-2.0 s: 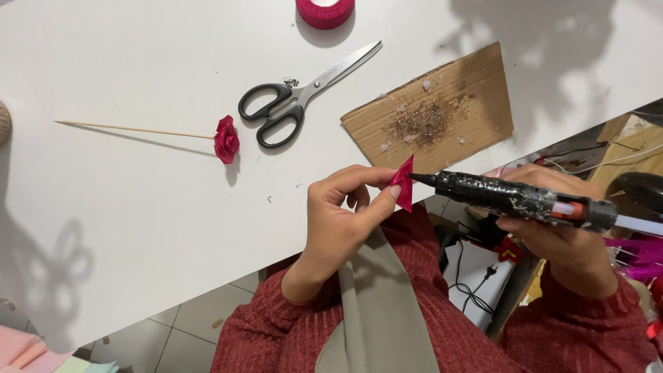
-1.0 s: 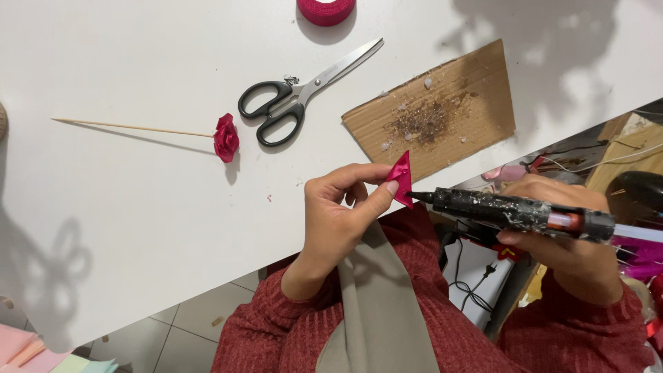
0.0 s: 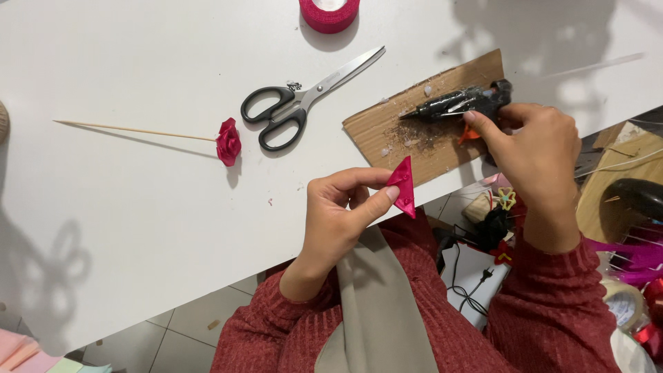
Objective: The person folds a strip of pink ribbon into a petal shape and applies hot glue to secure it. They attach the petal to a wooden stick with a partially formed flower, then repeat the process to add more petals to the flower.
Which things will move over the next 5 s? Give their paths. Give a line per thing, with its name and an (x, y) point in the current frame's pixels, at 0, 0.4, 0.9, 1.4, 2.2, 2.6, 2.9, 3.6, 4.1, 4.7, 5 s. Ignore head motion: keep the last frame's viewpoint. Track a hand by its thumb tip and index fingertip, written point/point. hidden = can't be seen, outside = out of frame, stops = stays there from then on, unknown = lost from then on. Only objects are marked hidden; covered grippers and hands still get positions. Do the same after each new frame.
folded pink ribbon petal: (404, 186) (418, 205) (415, 220) (410, 222) (409, 222) (410, 225) (412, 217) (393, 191) (400, 192) stops
left hand: (394, 191)/(395, 179) (412, 205)/(419, 196) (407, 209)/(413, 212) (402, 204)/(409, 206) (406, 210)/(409, 217) (410, 210)/(410, 220) (411, 223)/(415, 223) (386, 189)/(392, 199) (402, 212)/(403, 197) (401, 203)/(402, 196) (400, 203)/(403, 196)
right hand: (470, 113)/(500, 134) (428, 184)/(426, 180) (417, 195)/(427, 197) (420, 203)/(425, 209) (405, 209)/(416, 204) (416, 216)/(423, 215) (420, 216)/(426, 214) (421, 265)/(425, 260) (409, 208)/(409, 219) (405, 204)/(415, 200) (406, 197)/(424, 194)

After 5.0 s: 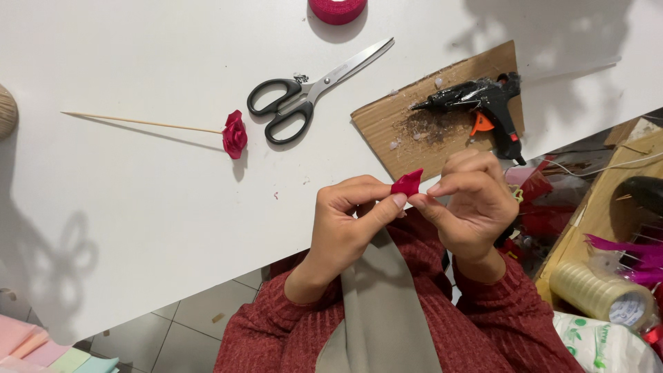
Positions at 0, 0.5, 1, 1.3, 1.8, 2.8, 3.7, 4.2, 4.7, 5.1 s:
folded pink ribbon petal: (407, 183) (410, 185) (395, 180) (396, 184) (391, 184) (401, 174) (397, 185) (378, 168) (395, 163) (417, 159)
left hand: (407, 198)/(410, 191) (407, 194)/(408, 188) (394, 190)/(391, 190) (394, 196)/(390, 197) (389, 198)/(382, 202) (393, 180)/(352, 128) (395, 187)/(392, 197) (377, 177)/(372, 173) (397, 169)/(392, 162) (412, 167)/(410, 146)
right hand: (412, 192)/(431, 189) (436, 203)/(469, 173) (430, 199)/(431, 162) (394, 193)/(404, 187) (393, 199)/(398, 189) (397, 180)/(398, 179) (424, 195)/(413, 175) (506, 149)/(478, 175) (421, 172)/(411, 151) (412, 166)/(421, 155)

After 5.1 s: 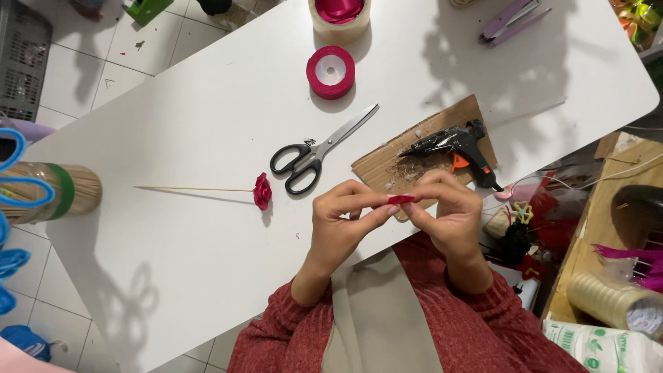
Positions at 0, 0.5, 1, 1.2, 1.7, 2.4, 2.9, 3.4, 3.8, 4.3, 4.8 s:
folded pink ribbon petal: (401, 200) (389, 196) (370, 197) (379, 215) (385, 205) (391, 184) (379, 182) (373, 184) (360, 180) (349, 180) (361, 183)
left hand: (396, 207)/(392, 193) (395, 198)/(391, 189) (375, 199)/(369, 189) (377, 207)/(378, 212) (387, 202)/(382, 195) (387, 192)/(381, 177) (375, 186)/(371, 183) (372, 184)/(368, 180) (355, 181)/(354, 179) (340, 183)/(341, 181) (357, 182)/(354, 180)
right hand: (400, 205)/(406, 195) (388, 202)/(393, 203) (387, 208)/(405, 172) (385, 216)/(406, 202) (379, 202)/(387, 200) (393, 189)/(395, 195) (389, 180)/(386, 180) (382, 179)/(381, 182) (406, 183)/(399, 170) (462, 169)/(458, 176) (373, 191)/(362, 162)

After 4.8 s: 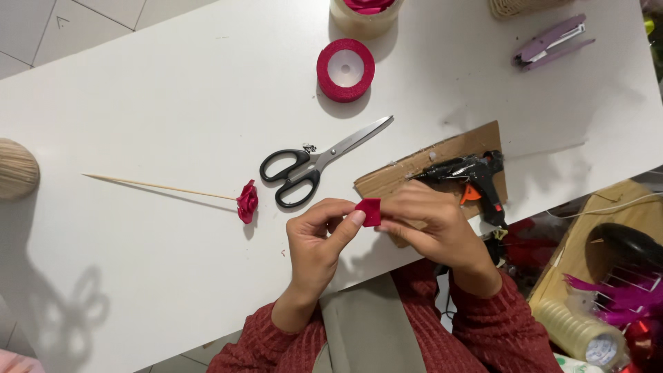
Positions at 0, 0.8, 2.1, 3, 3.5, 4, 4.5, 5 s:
black hot glue gun: (471, 172) (474, 172) (518, 290) (486, 296) (487, 297) (488, 292) (496, 291) (485, 241)
folded pink ribbon petal: (369, 212) (364, 201) (385, 254) (391, 261) (389, 262) (389, 263) (390, 264) (386, 253)
left hand: (365, 211)/(362, 207) (355, 209)/(354, 201) (375, 256)/(378, 251) (381, 263)/(382, 260) (378, 263)/(381, 260) (379, 264)/(383, 264) (381, 265)/(387, 267) (376, 256)/(380, 250)
right hand: (381, 222)/(374, 189) (505, 190)/(509, 178) (492, 294)/(497, 265) (469, 304)/(475, 284) (473, 303)/(475, 285) (473, 299)/(481, 281) (475, 289)/(487, 279) (475, 242)/(473, 240)

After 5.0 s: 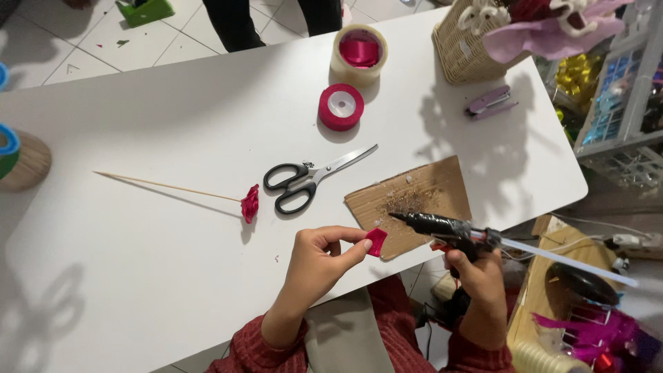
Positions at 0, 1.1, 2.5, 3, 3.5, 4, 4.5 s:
black hot glue gun: (456, 233) (433, 191) stops
folded pink ribbon petal: (376, 241) (291, 215) (230, 216) (296, 207) (318, 204) (329, 207) (333, 217)
pink ribbon rose on a wooden stick: (250, 203) (250, 203) (392, 179) (383, 216) (386, 225) (373, 230) (370, 230)
left hand: (368, 244)/(371, 240) (281, 220)/(279, 214) (220, 225)/(217, 220) (286, 216)/(283, 215) (308, 213)/(306, 204) (319, 216)/(317, 206) (324, 224)/(325, 216)
right hand: (447, 249)/(445, 253) (459, 189)/(466, 177) (360, 182)/(371, 190) (426, 205)/(355, 190) (358, 234)/(341, 201) (360, 217)/(339, 209) (338, 222)/(332, 203)

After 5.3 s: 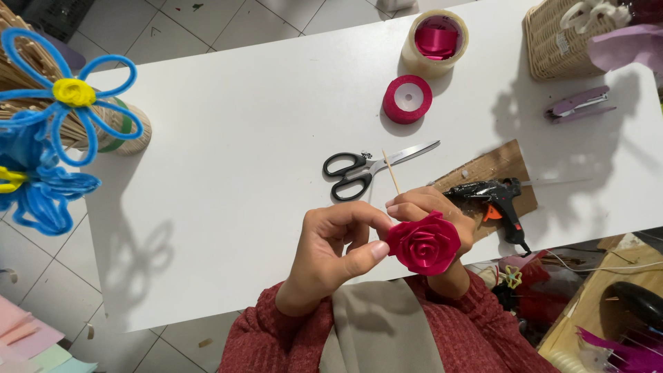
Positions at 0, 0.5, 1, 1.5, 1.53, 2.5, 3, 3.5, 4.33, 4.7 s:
folded pink ribbon petal: (395, 238) (394, 244) (388, 254) (387, 237) (387, 236) (380, 217) (374, 221) (388, 250) (387, 253) (385, 247)
pink ribbon rose on a wooden stick: (426, 243) (426, 246) (421, 256) (420, 236) (420, 234) (410, 220) (407, 218) (423, 239) (421, 243) (419, 237)
left hand: (384, 247)/(392, 233) (396, 254)/(396, 235) (400, 260)/(392, 230) (386, 244)/(395, 219) (382, 245)/(392, 217) (390, 229)/(388, 204) (394, 236)/(384, 204) (404, 251)/(358, 190) (410, 259)/(354, 217) (405, 250)/(356, 216)
right hand: (392, 246)/(399, 216) (424, 258)/(421, 231) (407, 279)/(399, 234) (401, 242)/(405, 217) (400, 241)/(406, 216) (387, 212)/(399, 194) (392, 223)/(401, 209) (394, 238)/(402, 221) (410, 221)/(391, 214) (408, 215)/(390, 210)

